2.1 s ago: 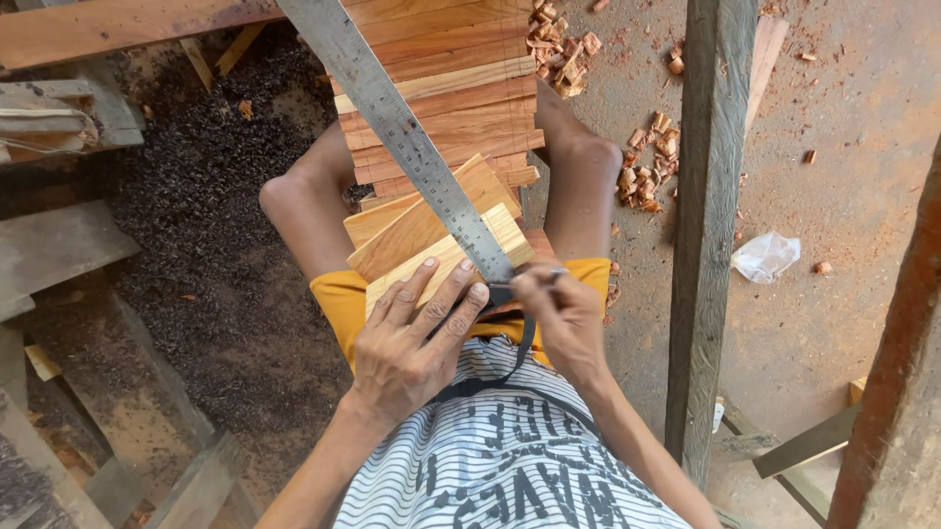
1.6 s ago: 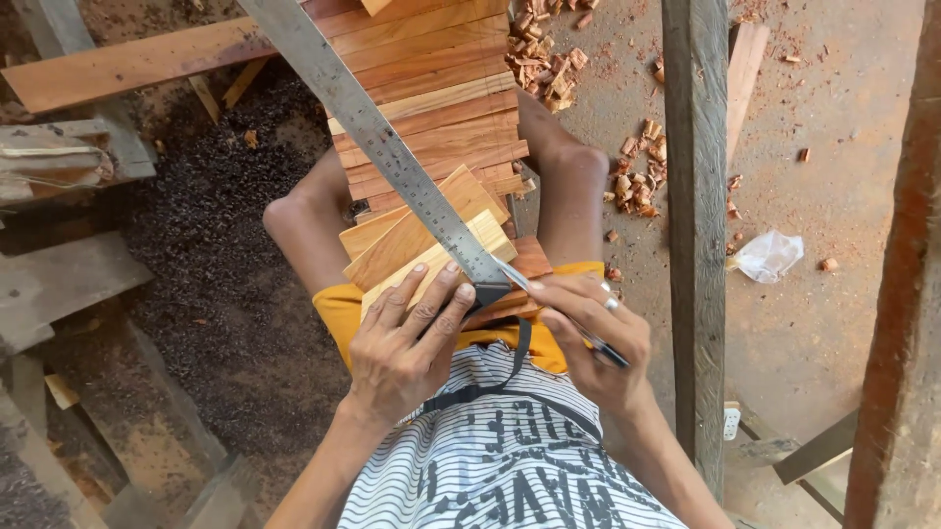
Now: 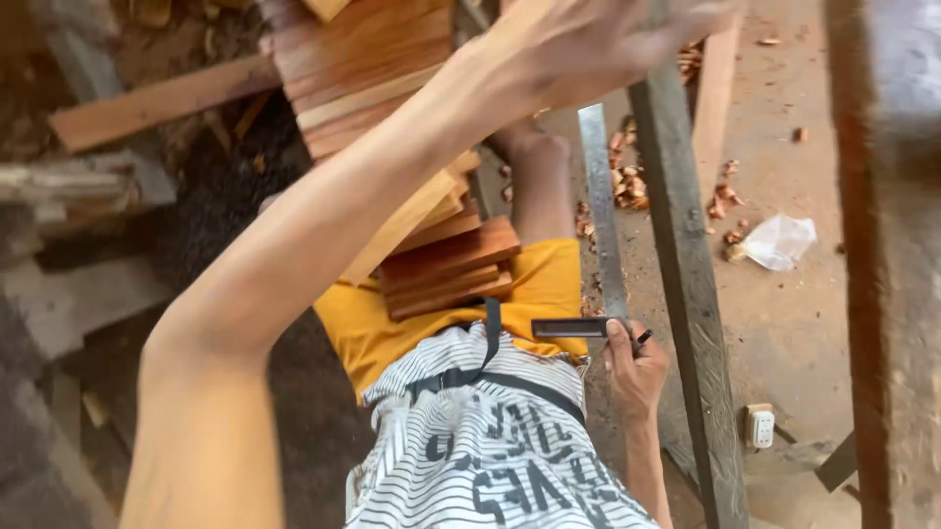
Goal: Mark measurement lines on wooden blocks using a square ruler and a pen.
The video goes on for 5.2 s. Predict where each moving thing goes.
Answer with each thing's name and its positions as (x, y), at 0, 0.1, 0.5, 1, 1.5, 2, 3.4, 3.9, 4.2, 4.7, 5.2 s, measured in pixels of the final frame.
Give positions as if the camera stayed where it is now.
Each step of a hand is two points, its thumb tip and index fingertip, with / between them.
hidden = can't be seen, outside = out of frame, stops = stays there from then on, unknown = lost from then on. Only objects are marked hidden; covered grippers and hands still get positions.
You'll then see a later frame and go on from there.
steel try square with black handle: (606, 250) (600, 243) (454, 183) (361, 163) (361, 163) (358, 164) (455, 277) (428, 254) (407, 223) (391, 219) (380, 221)
silver pen with black cap: (641, 339) (637, 331) (561, 287) (459, 228) (454, 225) (497, 203) (514, 304) (490, 229) (483, 218) (481, 217) (440, 207)
orange-tan wooden block with pale edge: (400, 223) (400, 223) (400, 223) (389, 202) (387, 199) (389, 200) (374, 209) (419, 259) (411, 251) (395, 244) (373, 239)
right hand: (615, 325)/(604, 329) (607, 318)/(599, 324) (500, 273)/(500, 280) (426, 234)/(423, 239) (427, 229)/(420, 240) (502, 175)/(477, 182) (478, 283)/(486, 259) (451, 232)/(462, 216) (451, 218)/(460, 214) (456, 216)/(465, 208) (438, 197)/(441, 186)

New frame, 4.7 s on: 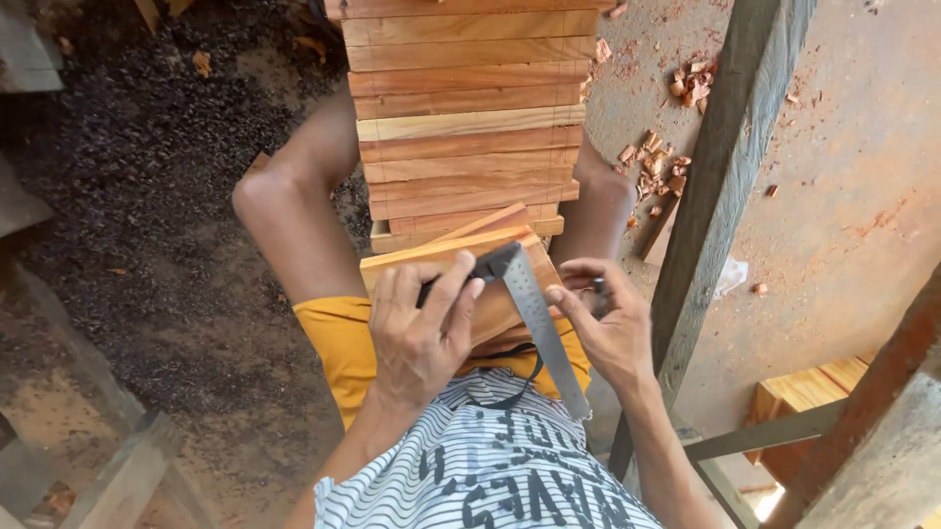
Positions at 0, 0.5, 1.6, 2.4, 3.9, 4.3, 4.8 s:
steel try square with black handle: (532, 306) (511, 298) (527, 305) (631, 268) (538, 301) (541, 310) (545, 325)
silver pen with black cap: (594, 291) (601, 312) (585, 333) (658, 383) (597, 373) (608, 394) (614, 356)
orange-tan wooden block with pale edge: (482, 294) (470, 291) (465, 297) (492, 294) (506, 298) (503, 300) (494, 309)
left hand: (475, 285)/(468, 253) (464, 286)/(453, 252) (481, 292)/(470, 252) (462, 340)/(474, 311) (491, 315)/(486, 283) (490, 314)/(483, 285) (485, 317)/(477, 286)
right hand: (565, 283)/(570, 269) (608, 306)/(592, 275) (566, 315)/(565, 295) (637, 351)/(612, 354) (568, 355)/(551, 362) (589, 369)/(564, 368) (614, 328)/(604, 293)

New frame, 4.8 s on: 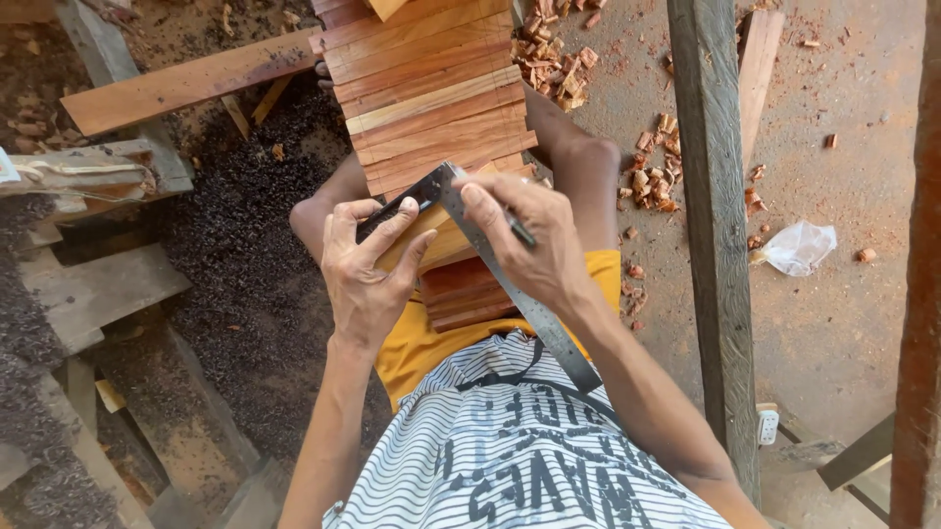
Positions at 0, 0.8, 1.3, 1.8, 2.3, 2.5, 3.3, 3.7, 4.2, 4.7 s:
steel try square with black handle: (482, 238) (481, 231) (723, 227) (557, 303) (451, 226) (444, 216) (432, 209) (429, 206) (433, 207) (425, 215)
silver pen with black cap: (503, 216) (622, 301) (698, 330) (597, 326) (516, 218) (534, 228) (484, 218) (479, 218) (469, 208) (578, 313)
orange-tan wooden block with pale edge: (434, 228) (437, 222) (424, 176) (417, 204) (405, 225) (407, 225) (373, 201) stops
left hand: (428, 237)/(411, 205) (415, 245)/(402, 230) (427, 209)/(402, 178) (502, 311)/(496, 284) (367, 223)/(365, 205) (389, 217)/(376, 189) (404, 219)/(379, 188) (403, 221)/(376, 186) (404, 220)/(380, 188) (419, 243)/(392, 220)
right hand: (490, 185)/(478, 161) (585, 258)/(554, 269) (666, 289)/(644, 283) (554, 303)/(544, 304) (485, 214)/(489, 199) (498, 226)/(502, 219) (465, 214)/(470, 192) (458, 212)/(461, 202) (445, 202)/(450, 187) (546, 278)/(531, 269)

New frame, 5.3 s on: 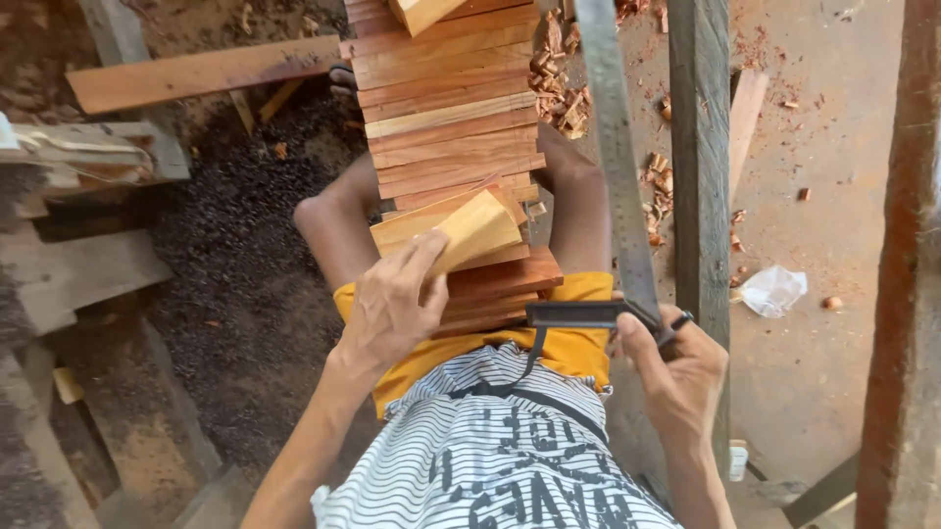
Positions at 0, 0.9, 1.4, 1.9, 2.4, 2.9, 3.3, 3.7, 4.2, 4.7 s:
steel try square with black handle: (625, 213) (427, 144) (427, 141) (424, 150) (457, 150) (486, 179) (447, 175) (445, 180) (442, 180) (444, 172)
silver pen with black cap: (678, 323) (522, 243) (523, 240) (544, 278) (529, 234) (572, 260) (515, 258) (512, 261) (510, 263) (528, 214)
orange-tan wooden block with pale edge: (453, 240) (437, 231) (436, 229) (431, 236) (458, 209) (463, 227) (455, 218) (452, 220) (448, 222) (445, 223)
left hand: (436, 278)/(439, 235) (455, 280)/(473, 245) (452, 277)/(469, 247) (453, 280)/(465, 248) (472, 239)/(468, 191) (476, 259)/(449, 194) (465, 279)/(478, 231) stops
right hand: (626, 321)/(623, 309) (486, 262)/(477, 254) (500, 255)/(487, 249) (535, 271)/(521, 262) (509, 237)/(493, 234) (532, 260)/(529, 258) (479, 258)/(474, 257) (481, 260)/(473, 251) (478, 261)/(467, 249) (529, 195)/(512, 194)

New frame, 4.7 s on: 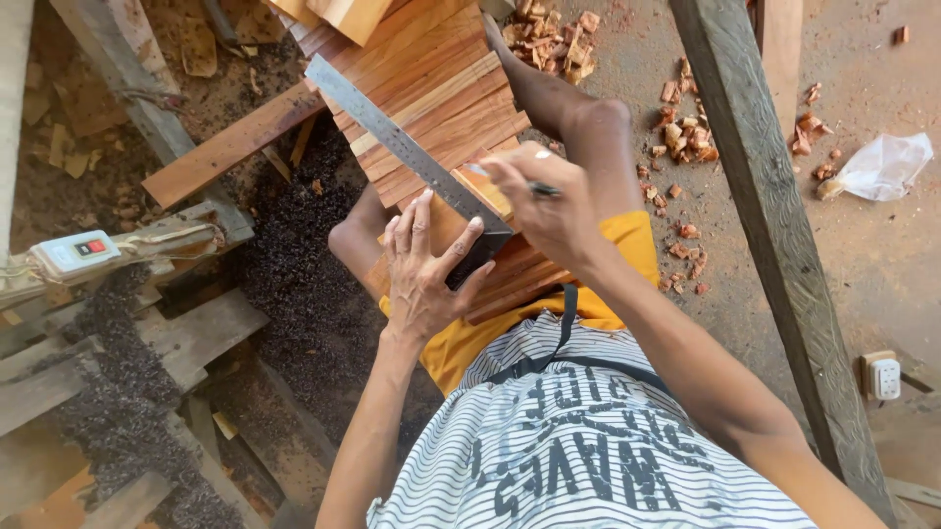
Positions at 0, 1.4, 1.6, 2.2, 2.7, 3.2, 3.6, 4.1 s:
steel try square with black handle: (428, 168) (627, 244) (630, 262) (556, 150) (416, 173) (414, 179) stops
silver pen with black cap: (518, 181) (661, 313) (663, 331) (648, 220) (494, 214) (495, 216) (493, 215) (461, 168)
orange-tan wooden block with pale edge: (445, 217) outside outside hidden hidden hidden hidden hidden
left hand: (488, 266)/(480, 222) outside outside (438, 262)/(390, 205) (481, 266)/(455, 210) (470, 263)/(456, 220) stops
right hand: (510, 162)/(495, 166) (639, 302)/(627, 323) (642, 312)/(637, 337) (614, 237)/(615, 238) (479, 233)/(482, 242) (474, 234)/(469, 235) (473, 232)/(467, 235) (452, 168)/(444, 160)

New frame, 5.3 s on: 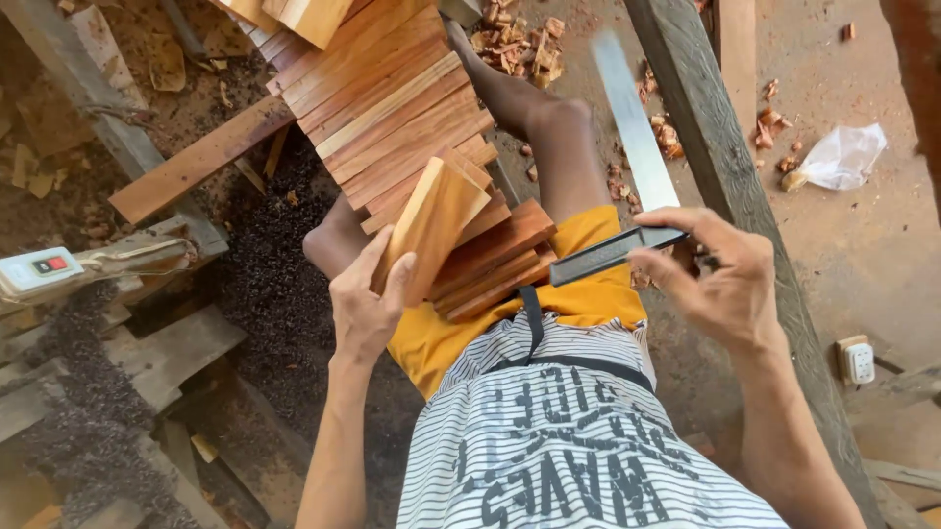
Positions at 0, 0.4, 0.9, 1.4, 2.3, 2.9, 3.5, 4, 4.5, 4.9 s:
steel try square with black handle: (647, 169) (490, 265) (447, 218) (443, 208) (432, 201) (432, 201) (426, 211) (542, 229) (586, 197) (471, 249)
silver pen with black cap: (703, 260) (528, 261) (517, 215) (484, 208) (488, 199) (471, 195) (582, 266) (648, 296) (653, 294) (548, 303)
golden-orange wooden block: (431, 228) (445, 238) (439, 242) (428, 238) (416, 232) (413, 232) (394, 218) (418, 234) (415, 236) (378, 218)
left hand: (413, 256)/(392, 220) (462, 283)/(456, 248) (402, 221)/(383, 196) (409, 215)/(389, 188) (400, 219)/(374, 191) (397, 218)/(373, 191) (415, 246)/(390, 228) (430, 284)/(410, 254) (407, 294)/(396, 248) (402, 257)/(333, 216)
right hand: (646, 237)/(643, 212) (497, 255)/(500, 255) (492, 208)/(490, 200) (470, 197)/(474, 186) (474, 196)/(468, 182) (458, 194)/(445, 178) (542, 246)/(535, 234) (593, 299)/(624, 296) (609, 276)/(609, 289) (511, 297)/(517, 307)

